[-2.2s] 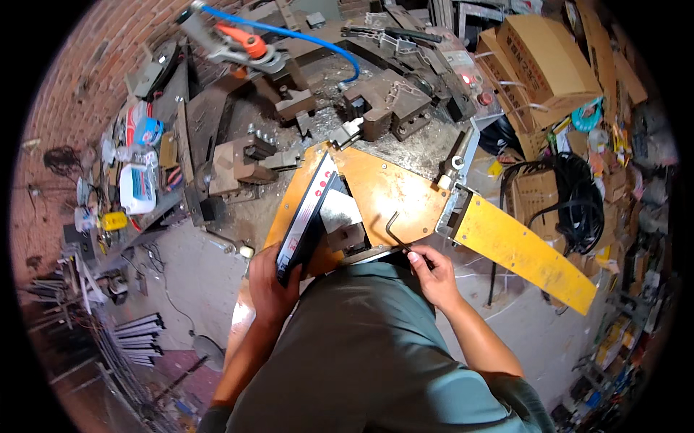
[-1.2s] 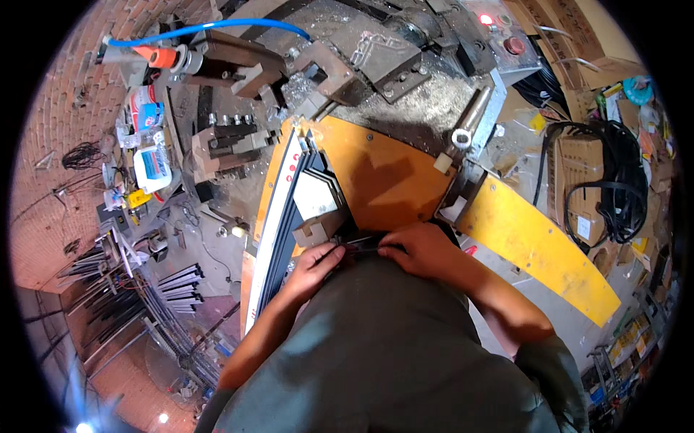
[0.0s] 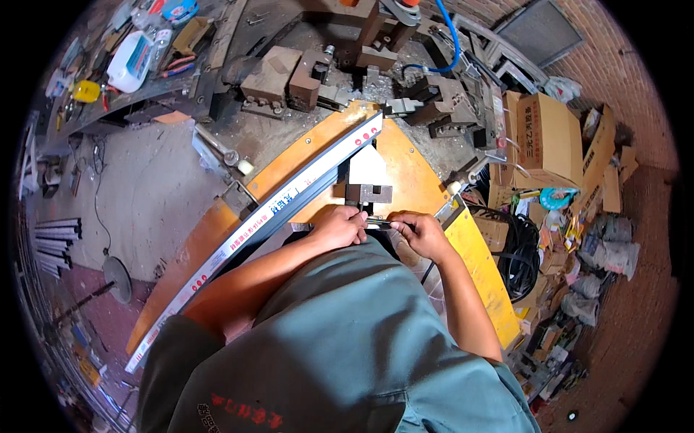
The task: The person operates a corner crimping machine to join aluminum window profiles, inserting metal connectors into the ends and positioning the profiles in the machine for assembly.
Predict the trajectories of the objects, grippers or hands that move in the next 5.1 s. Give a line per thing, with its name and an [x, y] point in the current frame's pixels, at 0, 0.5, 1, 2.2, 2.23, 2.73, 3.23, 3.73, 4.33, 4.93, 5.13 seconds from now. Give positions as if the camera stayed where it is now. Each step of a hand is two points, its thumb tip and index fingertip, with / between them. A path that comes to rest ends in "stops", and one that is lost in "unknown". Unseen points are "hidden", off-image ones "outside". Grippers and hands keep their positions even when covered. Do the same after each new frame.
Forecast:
black hex key: [378, 221] [377, 221] [396, 219] [384, 218] [383, 218] [377, 219] [370, 220] [362, 221] hidden hidden hidden
long aluminum window profile: [247, 233] [247, 233] [247, 233] [247, 233] [247, 233] [243, 197] [233, 193] [253, 180] [260, 185] [267, 211] [262, 219]
left hand: [366, 214]/[363, 230] [363, 210]/[358, 229] [376, 208]/[372, 212] [368, 206]/[363, 223] [365, 208]/[360, 223] [320, 160]/[311, 146] [312, 155]/[291, 155] [326, 154]/[303, 152] [331, 158]/[307, 154] [349, 156]/[326, 155] [350, 157]/[326, 153]
right hand: [394, 227]/[392, 222] [390, 224]/[404, 226] [401, 221]/[428, 222] [395, 223]/[401, 216] [395, 224]/[399, 216] [378, 234]/[386, 231] [378, 235]/[379, 239] [374, 234]/[377, 231] [367, 233]/[370, 234] [375, 228]/[384, 221] [377, 230]/[384, 221]

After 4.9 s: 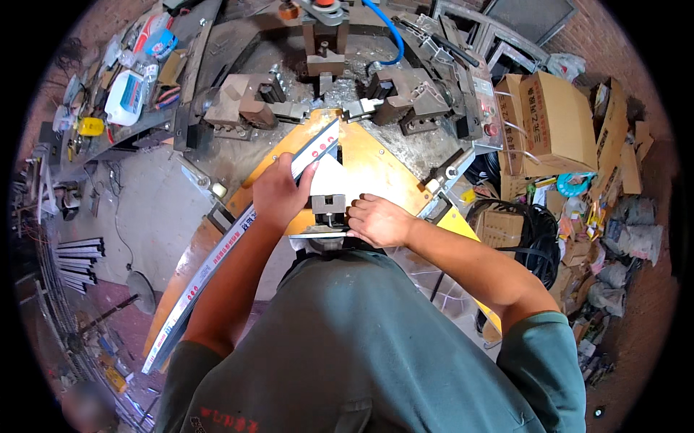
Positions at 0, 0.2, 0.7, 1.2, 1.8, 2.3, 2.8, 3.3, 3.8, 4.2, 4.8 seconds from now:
black hex key: hidden hidden hidden [338, 228] [342, 232] [345, 230] [350, 233] [353, 233] [360, 232] [366, 231] [369, 231]
long aluminum window profile: [245, 225] [241, 233] [232, 240] [236, 235] stops
left hand: [314, 166]/[293, 168] [315, 167]/[295, 165] [301, 164]/[292, 155] [325, 236]/[325, 240] [333, 225]/[336, 235] [333, 222]/[339, 229] [339, 226]/[345, 235] [339, 224]/[344, 232] [341, 221]/[343, 234] [352, 217]/[354, 231] [346, 223]/[348, 235]
right hand: [352, 235]/[362, 227] [354, 236]/[363, 226] [353, 231]/[358, 224] [353, 232]/[358, 226] [352, 237]/[356, 234] [353, 234]/[353, 227] [355, 237]/[358, 230] [352, 236]/[356, 232] [338, 234]/[368, 231] [346, 230]/[381, 230] [359, 236]/[382, 231]

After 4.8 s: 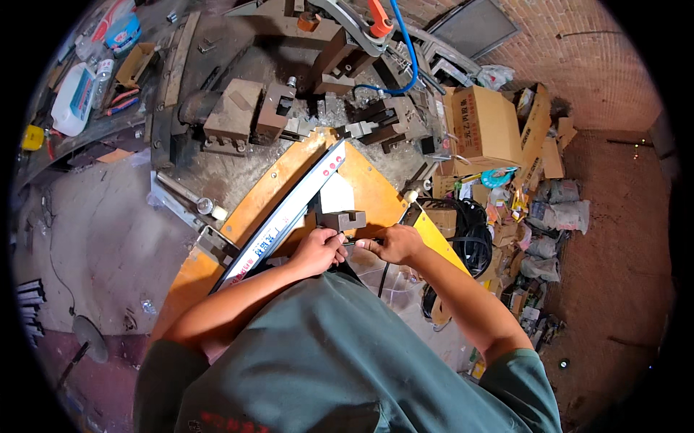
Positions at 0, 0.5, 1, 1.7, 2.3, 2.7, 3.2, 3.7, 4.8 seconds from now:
black hex key: [363, 240] [355, 240] [368, 241] [384, 242] [361, 227] [363, 235] [369, 239] [371, 245] [350, 254]
long aluminum window profile: [252, 258] [252, 258] [252, 258] [252, 258] [252, 258] [252, 258] [268, 240] [263, 245] [272, 252]
left hand: [342, 236]/[344, 246] [348, 231]/[353, 240] [350, 228]/[356, 241] [341, 245]/[343, 252] [331, 233]/[331, 239] [325, 234]/[326, 239] [313, 205]/[315, 202] [317, 205]/[317, 201] [309, 215]/[353, 191]
right hand: [358, 245]/[369, 238] [372, 260]/[377, 261] [344, 260]/[343, 252] [372, 242]/[365, 245] [355, 224]/[347, 230] [353, 233]/[344, 234] [352, 238]/[349, 237] [348, 244]/[351, 247] [342, 249]/[345, 244]

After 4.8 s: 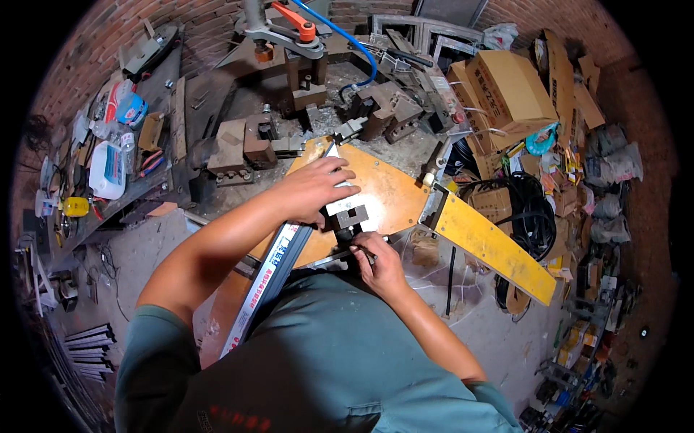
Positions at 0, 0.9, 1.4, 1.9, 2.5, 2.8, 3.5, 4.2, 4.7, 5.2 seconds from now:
black hex key: [367, 252] [388, 235] [385, 234] [389, 230] hidden hidden [389, 230] [354, 269] [336, 274] [347, 276]
right hand: [357, 249]/[358, 243] [375, 236]/[365, 242] [375, 236]/[364, 241] [376, 238]/[367, 242] [351, 265]/[345, 251] [356, 261]/[352, 256] [375, 239]/[362, 243] [355, 259]/[352, 248] [352, 263]/[347, 249] [353, 267]/[348, 257]

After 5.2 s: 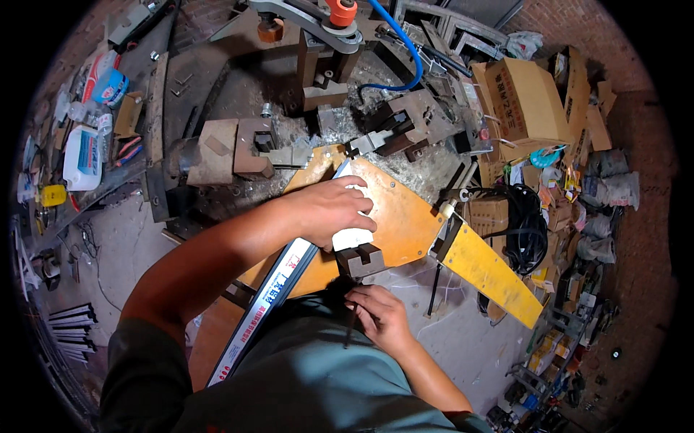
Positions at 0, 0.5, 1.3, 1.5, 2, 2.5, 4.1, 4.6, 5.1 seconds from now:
black hex key: [351, 323] [398, 229] [393, 236] [393, 236] [393, 236] [393, 236] [393, 236] hidden hidden
long aluminum window profile: [279, 284] [274, 296] [286, 271] stops
small metal connector piece: hidden hidden [192, 79] [225, 105] [349, 227] [384, 220] [405, 280] [337, 351] [292, 337]
left hand: [332, 244]/[370, 230] [334, 250]/[367, 216] [195, 83]/[195, 83] [220, 110]/[221, 109] [333, 233]/[338, 227] [327, 246]/[325, 240] [290, 341]/[287, 336] [271, 383]/[268, 380] [317, 413]/[317, 411]
right hand: [355, 304]/[352, 295] [398, 258]/[402, 255] [423, 256]/[425, 256] [411, 257]/[414, 255] [355, 243]/[355, 232] [393, 218]/[387, 220] [413, 264]/[412, 267] [333, 349]/[332, 343] [294, 343]/[291, 337]

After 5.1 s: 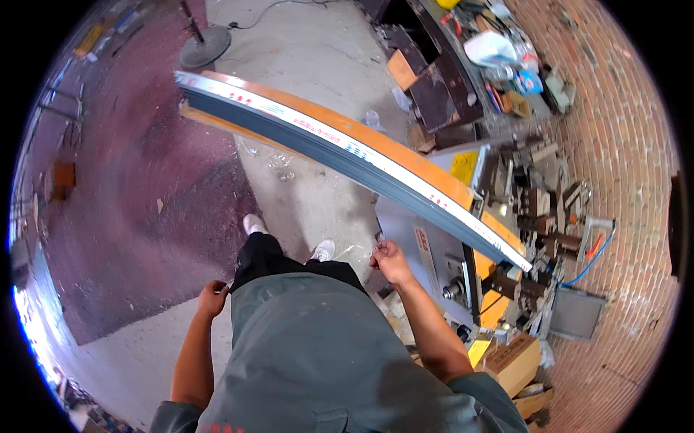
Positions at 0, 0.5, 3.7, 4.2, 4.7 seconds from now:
small metal connector piece: [377, 248] [328, 233] [294, 178] [293, 237] [300, 268]
left hand: [226, 286]/[223, 284] [226, 255]/[225, 253] [234, 285]/[226, 280] [240, 288]/[234, 286] [272, 328]/[275, 329]
right hand: [374, 251]/[373, 247] [330, 233]/[327, 229] [291, 174]/[292, 175] [287, 235]/[288, 235] [290, 265]/[293, 262]

